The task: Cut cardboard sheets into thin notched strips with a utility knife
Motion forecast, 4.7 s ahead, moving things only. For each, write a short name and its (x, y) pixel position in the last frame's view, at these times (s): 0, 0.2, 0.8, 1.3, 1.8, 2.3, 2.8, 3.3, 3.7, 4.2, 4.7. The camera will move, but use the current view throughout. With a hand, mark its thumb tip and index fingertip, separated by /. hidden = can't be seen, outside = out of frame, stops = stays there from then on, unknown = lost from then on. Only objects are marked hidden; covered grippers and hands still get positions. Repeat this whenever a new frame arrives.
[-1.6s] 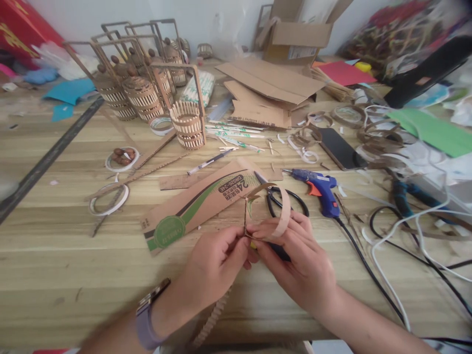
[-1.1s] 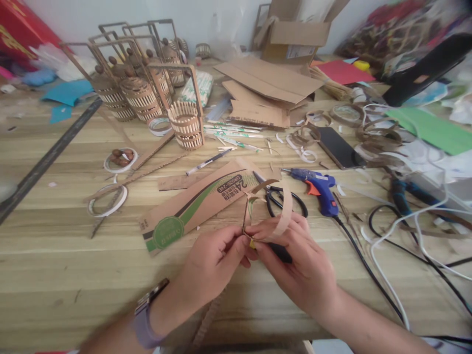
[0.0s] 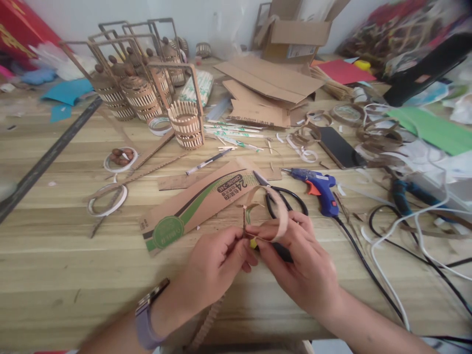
thin corrugated cardboard strip: (218, 300) (218, 300) (222, 298) (220, 300) (224, 297) (221, 299) (224, 300) (226, 298) (227, 282) (212, 234) (145, 132)
curled brown paper liner strip: (282, 205) (290, 205) (290, 207) (282, 207) (293, 212) (307, 208) (297, 208) (312, 204) (338, 191) (407, 83) (353, 137)
left hand: (251, 240)/(256, 257) (252, 242)/(255, 256) (250, 240)/(258, 253) (251, 238)/(257, 251) (252, 238)/(258, 246) (252, 243)/(260, 255) (251, 242)/(258, 254) (254, 244)/(262, 248) (257, 233)/(253, 250) (224, 239)/(219, 267) (116, 131)/(130, 148)
right hand: (262, 235)/(257, 240) (263, 237)/(256, 237) (264, 234)/(257, 236) (258, 236)/(253, 238) (259, 241)/(258, 244) (268, 238)/(258, 240) (263, 238)/(254, 239) (270, 232)/(263, 234) (308, 206)/(307, 208) (394, 119)/(387, 115) (323, 162)/(322, 162)

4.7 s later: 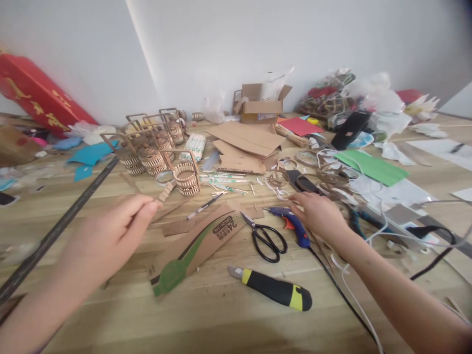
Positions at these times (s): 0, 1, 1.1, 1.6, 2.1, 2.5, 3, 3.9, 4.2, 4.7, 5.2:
thin corrugated cardboard strip: (161, 197) (152, 226) stops
cardboard sheet with green print on one side: (199, 246) (199, 246) (199, 246) (199, 246) (199, 246) (199, 246) (199, 246) (190, 229) (172, 222) (211, 244) (217, 254)
thin flat cardboard strip: hidden hidden (264, 226) (247, 249) (225, 242) (213, 248) (290, 201) hidden hidden hidden hidden
black and yellow utility knife: (273, 288) (273, 288) (273, 288) (273, 288) (273, 288) (273, 288) (273, 288) (273, 288) (273, 288) (269, 268) (273, 298)
left hand: (151, 208)/(155, 214) (209, 256)/(206, 238) (228, 257)/(224, 241) (209, 238)/(219, 242) (183, 234)/(196, 234) (168, 241)/(183, 238) (162, 240)/(175, 239) (175, 251)/(194, 239) (152, 231)/(167, 220) (188, 233)/(198, 233) (200, 239)/(211, 240)
right hand: (289, 202)/(290, 202) (315, 208)/(304, 207) (304, 227)/(291, 223) (300, 267)/(271, 254) (289, 263)/(273, 246) (281, 262)/(280, 265) (330, 202)/(330, 192) (267, 259)/(263, 252) (272, 249)/(265, 243) (268, 274)/(262, 259) (277, 304)/(264, 289)

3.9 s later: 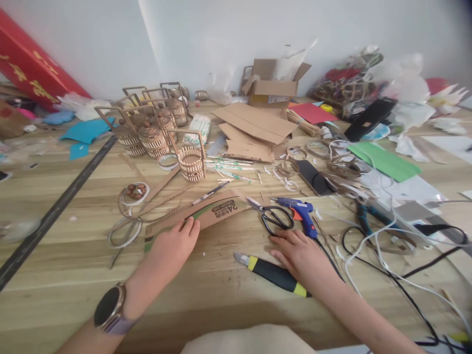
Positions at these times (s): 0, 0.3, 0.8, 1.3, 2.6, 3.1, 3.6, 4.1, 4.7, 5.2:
cardboard sheet with green print on one side: (198, 216) (182, 209) (220, 232) (225, 242) (225, 240) (227, 237) (222, 241) (228, 236) stops
long plain cardboard straightedge piece: (190, 211) (190, 211) (190, 211) (190, 211) (190, 211) (190, 211) (227, 203) (227, 227) (230, 241) (231, 242)
black scissors: (271, 214) (271, 214) (271, 214) (271, 214) (274, 206) (280, 193) stops
black and yellow utility knife: (275, 274) (275, 274) (274, 256) (278, 284) (285, 286) stops
blue hot glue gun: (301, 211) (301, 211) (301, 211) (301, 211) (301, 211) (302, 193) stops
left hand: (181, 237)/(199, 225) (159, 217)/(173, 206) (194, 219)/(204, 219) (206, 226)/(217, 226) (221, 261)/(227, 232) (231, 250)/(230, 225) (213, 211)/(212, 212) (207, 234)/(218, 227) (178, 255)/(191, 240) (178, 250)/(189, 238)
right hand: (273, 248)/(269, 240) (279, 239)/(271, 233) (273, 262)/(267, 247) (281, 290)/(269, 275) (280, 228)/(268, 222) (287, 220)/(270, 211) (270, 250)/(260, 239) (302, 231)/(294, 229) (278, 240)/(268, 234) (283, 243)/(272, 234)

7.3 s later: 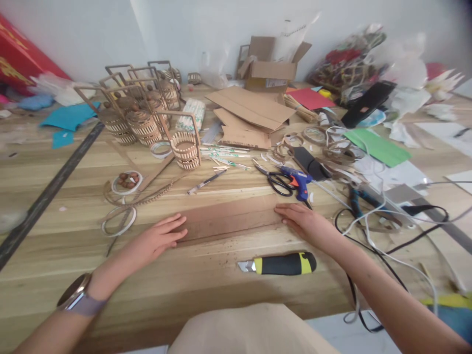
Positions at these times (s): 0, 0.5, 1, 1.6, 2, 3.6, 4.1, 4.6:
long plain cardboard straightedge piece: (230, 226) (234, 224) (232, 225) (238, 223) (244, 221) hidden (240, 222) (239, 223)
clear and black pen: (207, 181) (207, 181) (207, 181) (207, 181) (207, 181) (206, 182) (287, 205) (289, 237)
left hand: (173, 238)/(190, 233) (175, 239)/(190, 233) (175, 239)/(191, 232) (185, 227)/(185, 239) (218, 224)/(219, 235) unknown
right hand: (285, 218)/(272, 212) (285, 218)/(272, 210) (286, 219)/(272, 210) (285, 218)/(271, 210) (285, 217)/(271, 209) (219, 179)/(217, 178) (277, 202)/(279, 206) (264, 223)/(258, 225)

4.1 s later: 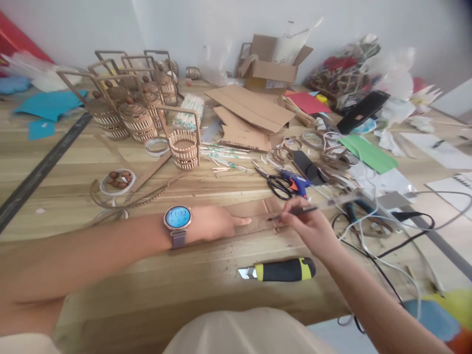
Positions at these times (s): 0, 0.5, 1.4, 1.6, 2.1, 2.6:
clear and black pen: (294, 213) (293, 246) (277, 239) (278, 239) (280, 246) (274, 245)
right hand: (279, 209)/(281, 212) (265, 229)/(259, 230) (263, 227)/(256, 230) (263, 226)/(254, 220) (257, 241)/(252, 241) (252, 239)/(247, 241)

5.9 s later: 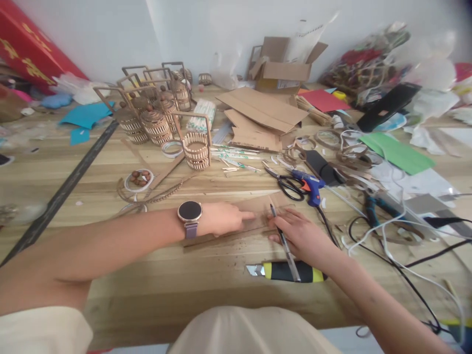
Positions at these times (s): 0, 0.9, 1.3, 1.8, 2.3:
long plain cardboard straightedge piece: (243, 225) (235, 225) stops
clear and black pen: (285, 242) (282, 236) (278, 231) stops
left hand: (225, 224)/(241, 229) (208, 237)/(233, 226) (207, 239)/(224, 224) (207, 239)/(223, 225) (203, 233)/(226, 227)
right hand: (270, 234)/(271, 232) (277, 226)/(270, 229) (276, 221)/(269, 225) (275, 222)/(267, 226) (272, 220)/(266, 225)

